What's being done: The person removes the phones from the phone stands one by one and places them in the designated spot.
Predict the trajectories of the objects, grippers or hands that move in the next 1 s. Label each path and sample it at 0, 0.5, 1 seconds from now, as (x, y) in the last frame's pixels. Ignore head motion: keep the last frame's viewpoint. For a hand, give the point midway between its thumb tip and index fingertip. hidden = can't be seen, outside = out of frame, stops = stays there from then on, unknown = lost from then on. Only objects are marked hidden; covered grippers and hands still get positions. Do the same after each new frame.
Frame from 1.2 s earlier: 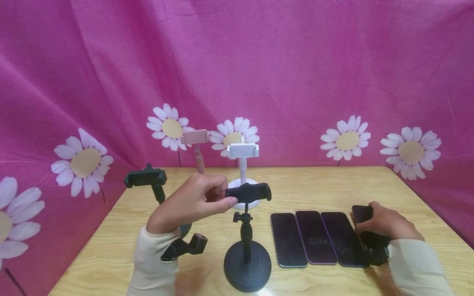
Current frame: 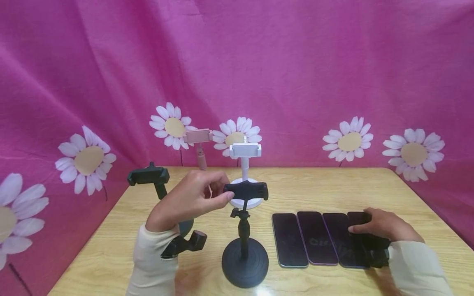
black phone stand with round base: (244, 230) (244, 230) (225, 212)
left hand: (233, 194) (241, 194) (224, 176)

